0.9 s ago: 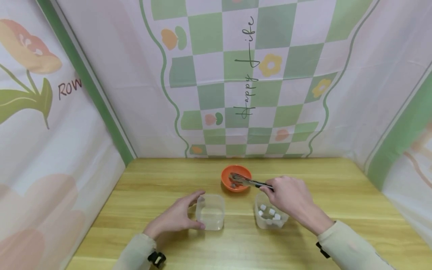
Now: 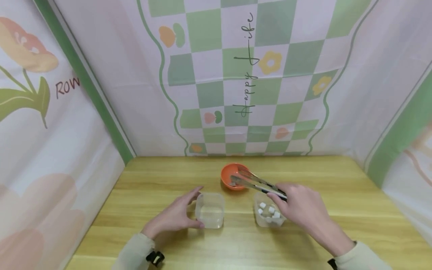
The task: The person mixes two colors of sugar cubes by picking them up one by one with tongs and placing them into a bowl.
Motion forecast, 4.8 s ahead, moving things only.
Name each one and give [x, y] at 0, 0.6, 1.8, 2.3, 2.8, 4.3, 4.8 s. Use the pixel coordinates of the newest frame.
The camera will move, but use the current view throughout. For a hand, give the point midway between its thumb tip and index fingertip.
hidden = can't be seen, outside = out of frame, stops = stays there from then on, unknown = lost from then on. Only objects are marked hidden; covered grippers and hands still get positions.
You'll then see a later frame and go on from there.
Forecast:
metal tongs with black grips: [260, 185] [264, 192] [283, 196] [290, 196] [292, 197] [294, 205] [290, 205]
left hand: [213, 205] [209, 203] [244, 212] [258, 215] [264, 211] [272, 204] [274, 204]
right hand: [281, 196] [283, 201] [304, 206] [312, 207] [314, 209] [321, 217] [319, 218]

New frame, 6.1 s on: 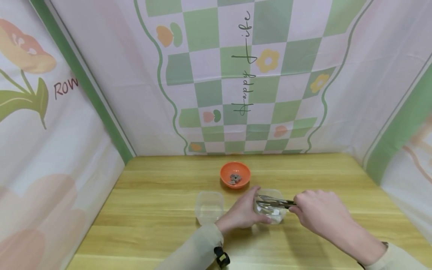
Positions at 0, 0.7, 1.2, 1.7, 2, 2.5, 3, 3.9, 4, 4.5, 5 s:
metal tongs with black grips: [280, 202] [280, 204] [280, 203] [282, 203] [282, 204] [279, 201] [274, 201] [278, 202] [279, 203] [286, 203] [291, 207]
right hand: [303, 211] [304, 212] [304, 213] [305, 213] [304, 213] [302, 210] [298, 204] [304, 208] [306, 209] [314, 214] [321, 219]

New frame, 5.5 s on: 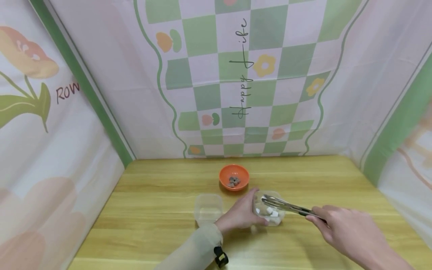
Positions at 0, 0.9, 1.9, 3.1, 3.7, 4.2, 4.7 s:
metal tongs with black grips: [291, 208] [292, 203] [278, 179] [250, 176] [250, 178] [258, 178] [267, 186]
white sugar cube: [264, 198] [262, 192] [251, 171] [229, 174] [228, 180] stops
right hand: [322, 222] [319, 216] [302, 188] [272, 183] [271, 184] [279, 187] [289, 192]

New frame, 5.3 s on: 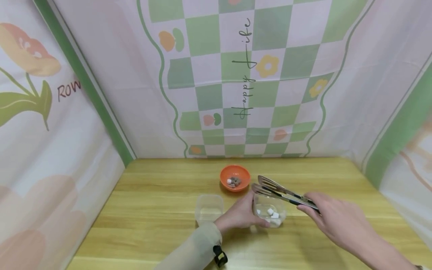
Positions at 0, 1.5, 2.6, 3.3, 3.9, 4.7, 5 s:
metal tongs with black grips: [286, 194] [290, 208] [280, 207] [278, 207] [274, 205] stops
right hand: [310, 206] [316, 219] [305, 218] [302, 214] [298, 206] [298, 207] [297, 203]

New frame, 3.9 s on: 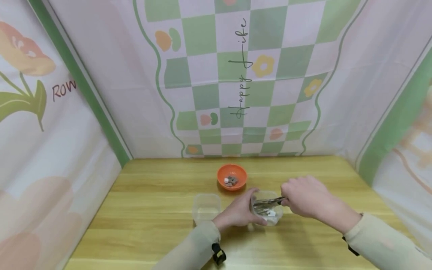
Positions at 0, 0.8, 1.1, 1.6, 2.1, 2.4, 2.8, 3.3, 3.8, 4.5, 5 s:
metal tongs with black grips: [271, 203] [271, 202] [269, 202] [271, 203] [275, 202] [279, 203] [282, 204] [287, 206] [288, 207] [288, 205] [285, 198]
white sugar cube: hidden hidden hidden hidden hidden [257, 202] [257, 200] [260, 200] [260, 199] [259, 196] [256, 190]
right hand: [294, 204] [295, 204] [293, 201] [296, 204] [302, 208] [307, 210] [311, 214] [316, 216] [319, 217] [319, 217] [315, 211]

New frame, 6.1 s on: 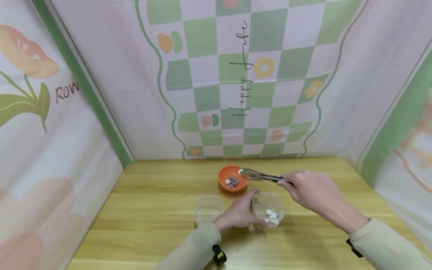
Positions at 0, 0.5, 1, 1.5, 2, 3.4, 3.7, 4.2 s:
metal tongs with black grips: [266, 177] [257, 174] [255, 174] [259, 172] [272, 184] [294, 195] [290, 202] [280, 205]
right hand: [293, 187] [282, 182] [279, 181] [283, 181] [289, 186] [316, 205] [312, 211] [306, 210]

